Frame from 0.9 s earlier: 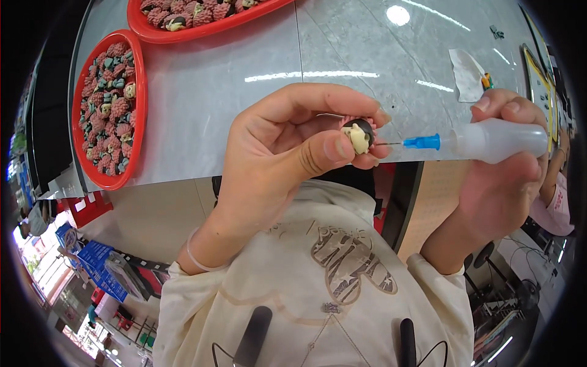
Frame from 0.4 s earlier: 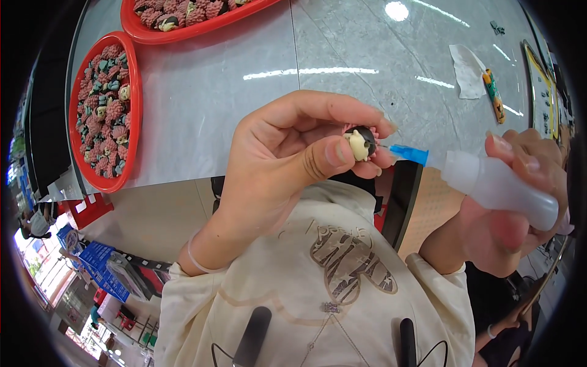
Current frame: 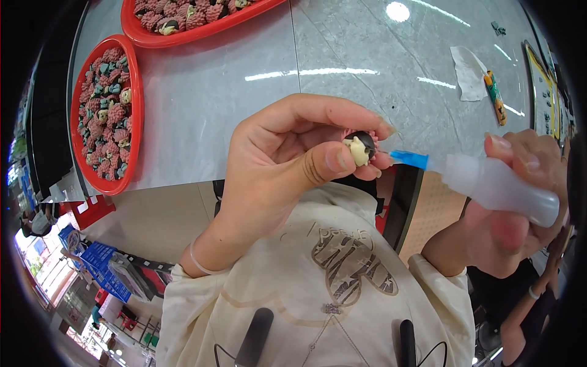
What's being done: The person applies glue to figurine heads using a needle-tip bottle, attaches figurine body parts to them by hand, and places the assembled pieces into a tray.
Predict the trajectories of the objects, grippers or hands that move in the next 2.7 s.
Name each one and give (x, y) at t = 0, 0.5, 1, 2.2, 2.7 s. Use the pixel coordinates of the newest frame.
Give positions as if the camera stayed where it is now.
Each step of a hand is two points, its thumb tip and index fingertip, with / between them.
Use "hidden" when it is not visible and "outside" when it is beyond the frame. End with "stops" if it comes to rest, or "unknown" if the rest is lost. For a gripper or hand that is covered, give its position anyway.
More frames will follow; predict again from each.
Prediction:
pink and cream figurine head: (360, 148) (362, 143) (363, 139) (359, 171) (366, 171)
glue bottle with blue needle tip: (492, 184) (426, 56) stops
small dark teal figurine body: hidden hidden hidden (513, 122) (508, 135)
left hand: (359, 153)/(360, 115) (355, 151)/(356, 120) (363, 142)/(353, 118) (354, 178)/(350, 147) (363, 181)/(359, 148)
right hand: (505, 237)/(524, 161) (413, 77)/(442, 47) (511, 51)/(509, 35) (521, 133)/(521, 114) (514, 144)/(514, 126)

